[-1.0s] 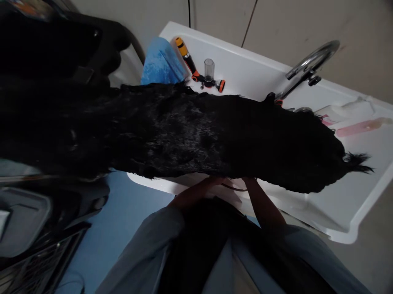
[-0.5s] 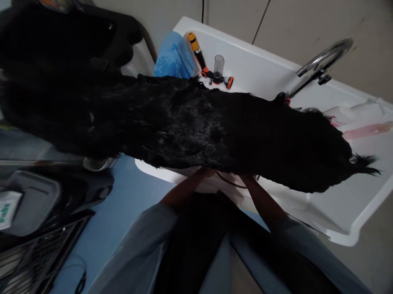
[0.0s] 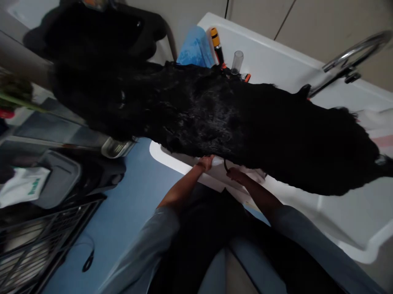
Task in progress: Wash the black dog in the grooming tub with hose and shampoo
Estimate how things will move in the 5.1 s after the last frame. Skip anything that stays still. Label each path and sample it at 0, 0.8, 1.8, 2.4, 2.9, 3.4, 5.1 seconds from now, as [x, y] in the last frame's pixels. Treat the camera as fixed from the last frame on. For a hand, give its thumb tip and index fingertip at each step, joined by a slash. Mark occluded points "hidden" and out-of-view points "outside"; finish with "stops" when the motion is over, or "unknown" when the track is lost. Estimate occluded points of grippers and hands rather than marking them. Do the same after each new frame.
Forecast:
white squeeze bottle with yellow nozzle: [217, 161] [229, 171] [268, 171] [233, 139] [231, 144] [233, 152] [305, 195]
gray-brown water hose: hidden [248, 176] [368, 137] outside outside [384, 8] [296, 200]
left hand: [210, 166]/[213, 159] [225, 176]/[235, 166] [282, 179]/[285, 149] [244, 142]/[250, 115] [236, 147]/[246, 119] [241, 154]/[243, 127] [304, 204]/[309, 186]

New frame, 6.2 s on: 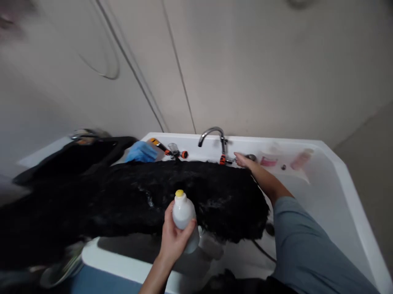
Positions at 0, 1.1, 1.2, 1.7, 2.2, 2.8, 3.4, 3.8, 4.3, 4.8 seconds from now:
white squeeze bottle with yellow nozzle: [185, 220] [170, 182] [153, 175] [163, 142] [187, 156] [193, 176] [258, 204] [262, 209] [221, 188] [161, 170]
left hand: [191, 214]/[176, 201] [147, 187]/[151, 189] [130, 186]/[134, 183] [157, 181]/[153, 166] [170, 189]/[168, 170] [153, 189]/[156, 190] [191, 208]/[188, 188] [194, 207]/[195, 191] [187, 207]/[183, 192] [175, 197]/[175, 184]
right hand: [228, 148]/[232, 152] [153, 188]/[167, 168] [137, 175]/[155, 158] [151, 138]/[174, 132] [175, 153]/[196, 143] [180, 176]/[197, 161] [226, 201]/[250, 188] [250, 207]/[264, 204] [210, 191]/[222, 181] [138, 182]/[168, 156]

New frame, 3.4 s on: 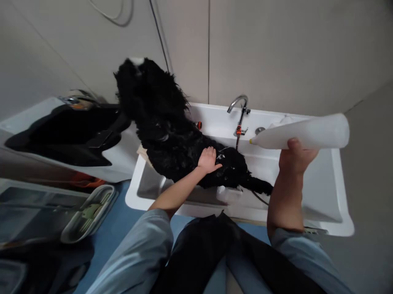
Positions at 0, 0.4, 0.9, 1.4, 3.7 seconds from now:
white squeeze bottle with yellow nozzle: [304, 134] [283, 155] [254, 141] [231, 113] hidden
left hand: [219, 163]/[213, 149] [220, 163]/[218, 153] [212, 165]/[207, 154] [203, 157]/[200, 146] unknown
right hand: [279, 136]/[292, 129] [275, 154]/[283, 153] [248, 142]/[253, 137] [220, 118]/[229, 105] [196, 155]/[203, 145]

